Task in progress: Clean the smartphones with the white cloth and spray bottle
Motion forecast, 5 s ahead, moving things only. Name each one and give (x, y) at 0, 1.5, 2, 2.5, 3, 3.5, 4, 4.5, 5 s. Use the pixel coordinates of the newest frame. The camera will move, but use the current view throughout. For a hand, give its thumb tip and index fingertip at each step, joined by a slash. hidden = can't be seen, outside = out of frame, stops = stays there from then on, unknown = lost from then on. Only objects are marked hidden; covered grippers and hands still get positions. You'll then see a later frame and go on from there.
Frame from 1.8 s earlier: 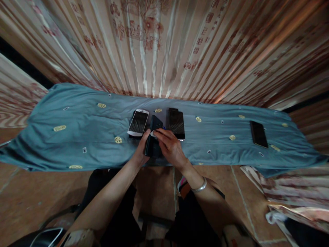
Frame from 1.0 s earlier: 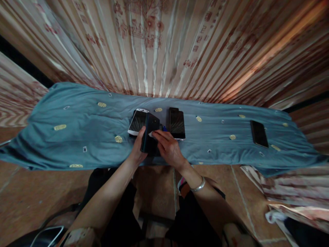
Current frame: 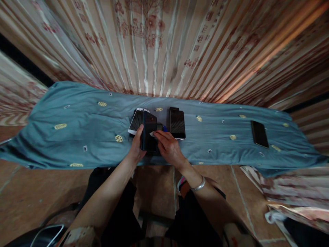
dark blue smartphone: (149, 132) (148, 130) (150, 131) (148, 130) (150, 131) (149, 131) (148, 131) (143, 128) (147, 130)
white cloth: (152, 134) (148, 140) (148, 140) (145, 144) (143, 146) (144, 149) (143, 149) (150, 146) (150, 137)
right hand: (159, 141)/(149, 133) (155, 145)/(145, 140) (156, 145)/(145, 140) (153, 148)/(141, 144) (152, 150)/(140, 146) (152, 150)/(141, 150) (152, 150)/(140, 150) (156, 147)/(146, 147) (157, 141)/(147, 137)

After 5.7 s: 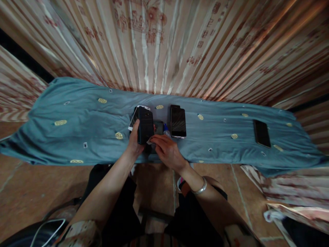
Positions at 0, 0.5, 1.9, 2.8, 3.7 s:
dark blue smartphone: (145, 126) (147, 127) (154, 128) (157, 131) (154, 126)
white cloth: (149, 142) (152, 139) (152, 137) (160, 132) (157, 148)
left hand: (137, 118)/(150, 122) (139, 119)/(152, 122) (155, 125)/(154, 126) (155, 124)/(159, 127) (152, 118)/(158, 125)
right hand: (157, 144)/(146, 142) (160, 141)/(149, 140) (160, 141)/(149, 136) (166, 136)/(157, 131) (161, 145)/(153, 143)

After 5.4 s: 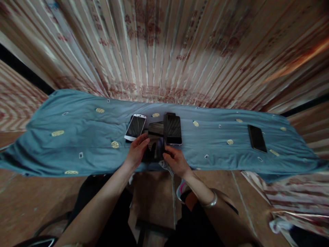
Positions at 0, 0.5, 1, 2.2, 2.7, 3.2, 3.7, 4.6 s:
dark blue smartphone: (156, 141) (154, 147) (151, 149) (158, 160) (153, 160) (151, 160) (148, 156) (148, 151)
white cloth: (164, 165) (168, 170) (167, 172) (163, 134) (153, 138) (150, 140) (147, 141) (151, 136)
left hand: (151, 139)/(148, 135) (148, 148)/(145, 142) (142, 146)/(142, 145) (156, 155)/(158, 152) (152, 152)/(152, 149) (149, 150)/(151, 150) (145, 147)/(148, 148) (144, 142)/(150, 143)
right hand: (162, 154)/(160, 157) (161, 160)/(161, 161) (159, 162)/(159, 164) (168, 138)/(160, 133) (161, 146)/(150, 139) (157, 146)/(148, 141) (153, 150)/(145, 142) (159, 143)/(149, 136)

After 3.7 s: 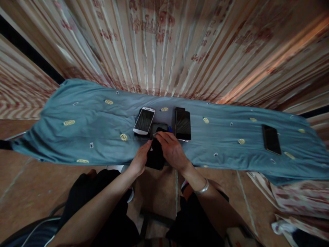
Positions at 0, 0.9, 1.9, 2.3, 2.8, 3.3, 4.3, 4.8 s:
dark blue smartphone: (157, 150) (157, 145) (155, 141) (154, 140) (154, 138) (153, 137) (155, 139) (156, 141)
white cloth: (155, 135) (160, 130) (158, 133) (163, 129) (161, 131) (157, 136) (152, 136) (154, 134)
left hand: (154, 140)/(156, 142) (154, 136)/(158, 137) (150, 133)/(153, 135) (149, 132)/(153, 135) (148, 131)/(152, 134) (146, 130)/(151, 134) (148, 131)/(152, 135) (151, 132)/(155, 136)
right hand: (161, 144)/(153, 136) (168, 137)/(158, 130) (167, 138)/(157, 132) (169, 137)/(160, 130) (168, 138)/(158, 131) (164, 142)/(154, 136) (159, 145)/(151, 137) (161, 143)/(152, 135)

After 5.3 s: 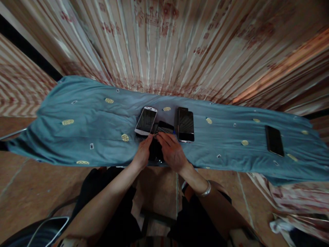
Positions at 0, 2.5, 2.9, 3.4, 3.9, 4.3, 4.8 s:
dark blue smartphone: (159, 144) hidden hidden hidden (155, 136) (151, 133) (151, 132)
white cloth: (156, 136) (152, 141) (151, 144) (152, 141) (154, 142) (152, 146) (158, 145)
right hand: (163, 145)/(153, 136) (162, 148)/(153, 144) (159, 151)/(150, 146) (164, 147)/(155, 141) (164, 148)/(155, 141) (160, 152)/(151, 147) (164, 152)/(155, 146)

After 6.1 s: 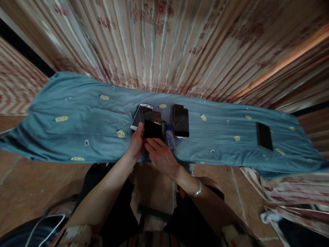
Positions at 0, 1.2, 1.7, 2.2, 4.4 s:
dark blue smartphone: (153, 130) (149, 127) (149, 129) (154, 131) (155, 139)
white cloth: hidden (147, 143) (152, 139) hidden (165, 161)
left hand: (143, 121)/(150, 126) (138, 119)/(148, 121) (139, 121)/(149, 123) (146, 122)/(150, 128) (145, 138)/(145, 134)
right hand: (148, 151)/(141, 145) (154, 147)/(146, 143) (157, 144)/(148, 140) (152, 147)/(144, 142) (162, 151)/(163, 153)

